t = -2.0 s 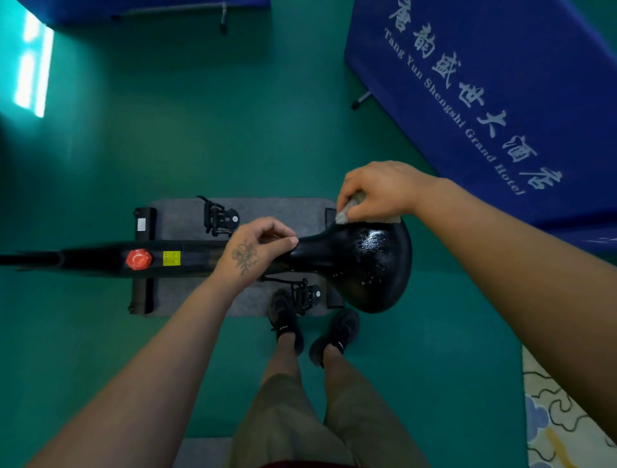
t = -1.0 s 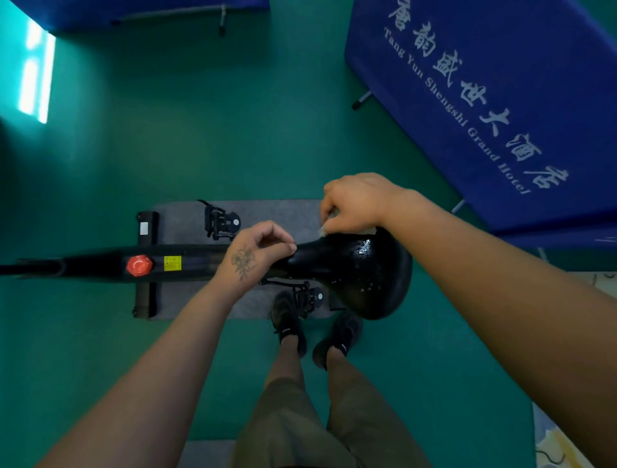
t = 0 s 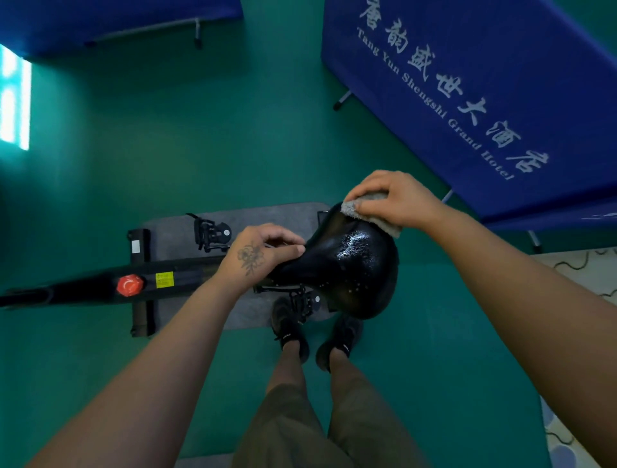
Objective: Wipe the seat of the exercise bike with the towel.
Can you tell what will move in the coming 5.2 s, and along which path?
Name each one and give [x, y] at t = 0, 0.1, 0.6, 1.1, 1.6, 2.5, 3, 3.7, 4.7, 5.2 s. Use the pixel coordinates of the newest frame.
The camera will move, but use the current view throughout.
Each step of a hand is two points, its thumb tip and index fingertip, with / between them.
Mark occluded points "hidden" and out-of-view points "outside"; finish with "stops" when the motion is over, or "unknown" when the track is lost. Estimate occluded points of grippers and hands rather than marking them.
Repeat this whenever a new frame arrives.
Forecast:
small grey towel: [368, 209] [362, 208] [378, 211] [373, 214] [369, 212] [384, 221] [379, 224] [379, 230] [368, 220] [369, 225]
right hand: [354, 208]/[346, 201] [346, 204]/[339, 199] [362, 211]/[356, 204] [362, 211]/[352, 205] [356, 207]/[350, 200] [372, 220]/[366, 209] [367, 227]/[361, 213] [372, 234]/[361, 223] [359, 218]/[352, 210] [363, 219]/[354, 211]

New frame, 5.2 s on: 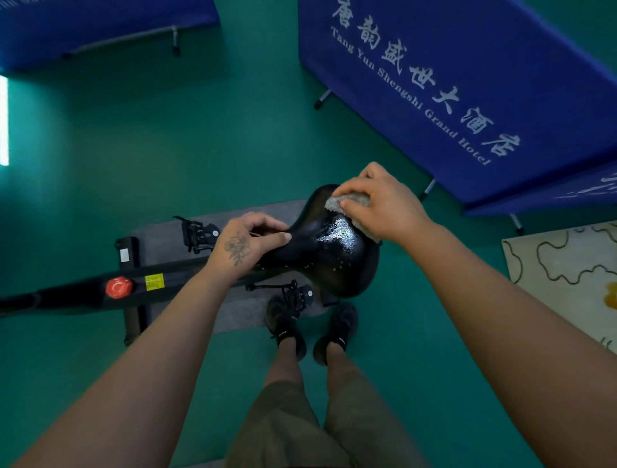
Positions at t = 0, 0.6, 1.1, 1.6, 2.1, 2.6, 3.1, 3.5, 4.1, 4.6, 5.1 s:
small grey towel: [348, 205] [356, 211] [362, 230] [347, 226] [336, 210] [332, 207] [336, 238] [330, 234] [354, 215] [364, 202] [376, 228]
right hand: [341, 199]/[333, 192] [350, 208]/[341, 199] [358, 227]/[350, 219] [343, 225]/[335, 218] [331, 208]/[324, 202] [326, 207]/[317, 198] [334, 241]/[323, 235] [328, 234]/[317, 230] [346, 220]/[339, 209] [353, 204]/[352, 192] [364, 234]/[363, 219]

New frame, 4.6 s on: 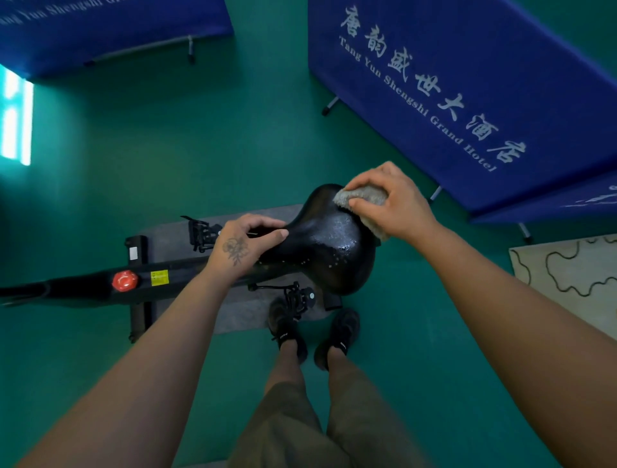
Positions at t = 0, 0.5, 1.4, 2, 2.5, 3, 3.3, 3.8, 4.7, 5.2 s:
small grey towel: [360, 200] [371, 226] [368, 214] [372, 216] [382, 234] [381, 281] [385, 243] [382, 274] [377, 270] [366, 301]
right hand: [349, 202]/[348, 190] [359, 231]/[358, 217] [357, 218]/[354, 205] [363, 218]/[360, 206] [371, 229]/[371, 219] [369, 277]/[372, 265] [374, 236]/[377, 226] [374, 266]/[380, 258] [369, 261]/[377, 255] [362, 287]/[370, 287]

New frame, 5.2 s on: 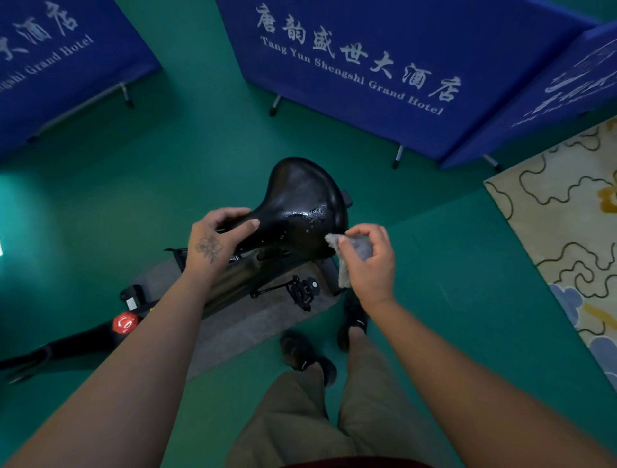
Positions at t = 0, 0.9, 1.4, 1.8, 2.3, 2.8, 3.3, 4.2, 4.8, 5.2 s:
small grey towel: [350, 251] [320, 166] [328, 189] [327, 200] [327, 196] [325, 186] [321, 204] [298, 181] [287, 183] [297, 223]
right hand: [343, 240]/[348, 236] [313, 167]/[311, 156] [323, 191]/[317, 177] [321, 203]/[316, 191] [318, 199]/[317, 186] [316, 183]/[318, 171] [315, 208]/[314, 193] [299, 182]/[294, 169] [287, 183]/[280, 173] [302, 226]/[294, 216]

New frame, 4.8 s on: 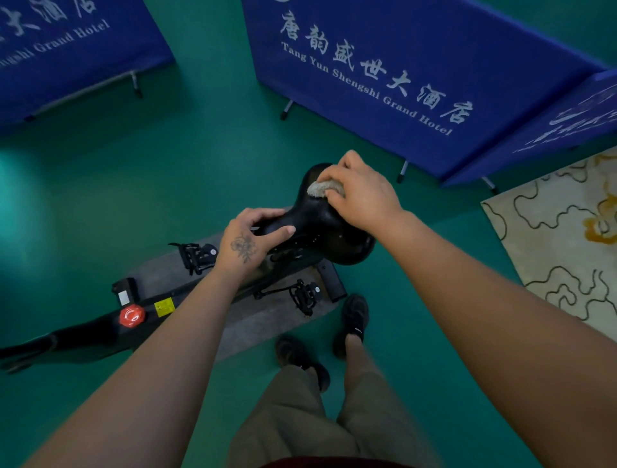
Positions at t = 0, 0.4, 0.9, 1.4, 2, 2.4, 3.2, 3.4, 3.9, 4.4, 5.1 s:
small grey towel: [326, 188] [333, 228] [338, 231] [341, 215] [315, 195] [308, 204] [360, 286] [364, 290] [327, 258] [305, 268] [274, 265]
left hand: [293, 229]/[286, 212] [293, 230]/[286, 214] [294, 229]/[286, 213] [290, 236]/[272, 205] [280, 235]/[247, 206] [313, 229]/[274, 210] [374, 282]/[343, 278] [376, 281]/[340, 282] [331, 253]/[303, 273] [318, 279]/[291, 275] [281, 249]/[262, 262]
right hand: [326, 188]/[319, 178] [339, 231]/[331, 221] [343, 233]/[333, 225] [341, 219]/[332, 208] [313, 203]/[301, 186] [308, 215]/[289, 190] [383, 285]/[338, 265] [386, 287]/[337, 271] [352, 231]/[314, 235] [323, 222]/[292, 230] [288, 214]/[267, 217]

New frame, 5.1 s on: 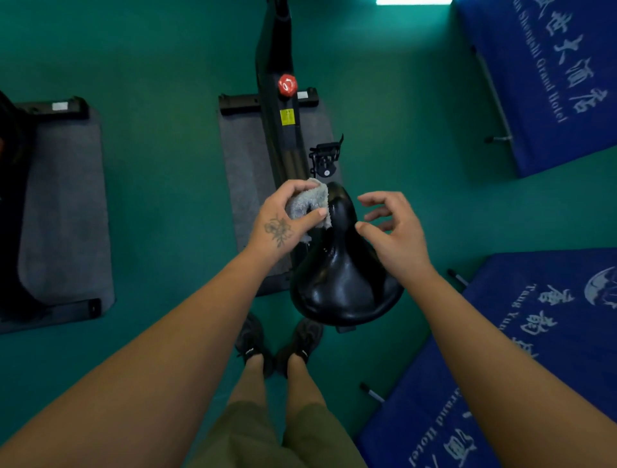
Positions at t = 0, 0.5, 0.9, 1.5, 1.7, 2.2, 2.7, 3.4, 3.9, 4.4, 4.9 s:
small grey towel: [310, 202] [310, 236] [314, 220] [310, 245] [303, 254] [298, 260] [311, 254] [311, 265] [323, 224] [312, 254] [294, 275]
left hand: [325, 212]/[316, 191] [324, 245]/[319, 232] [332, 226]/[318, 220] [327, 252]/[320, 240] [320, 262]/[314, 249] [315, 266]/[306, 259] [327, 263]/[320, 255] [326, 272]/[319, 262] [339, 229]/[332, 220] [328, 260]/[324, 252] [307, 281]/[304, 277]
right hand: [360, 226]/[361, 202] [345, 223]/[347, 195] [344, 224]/[346, 196] [345, 224]/[347, 197] [345, 225]/[347, 196] [348, 233]/[351, 201] [352, 241]/[354, 208] stops

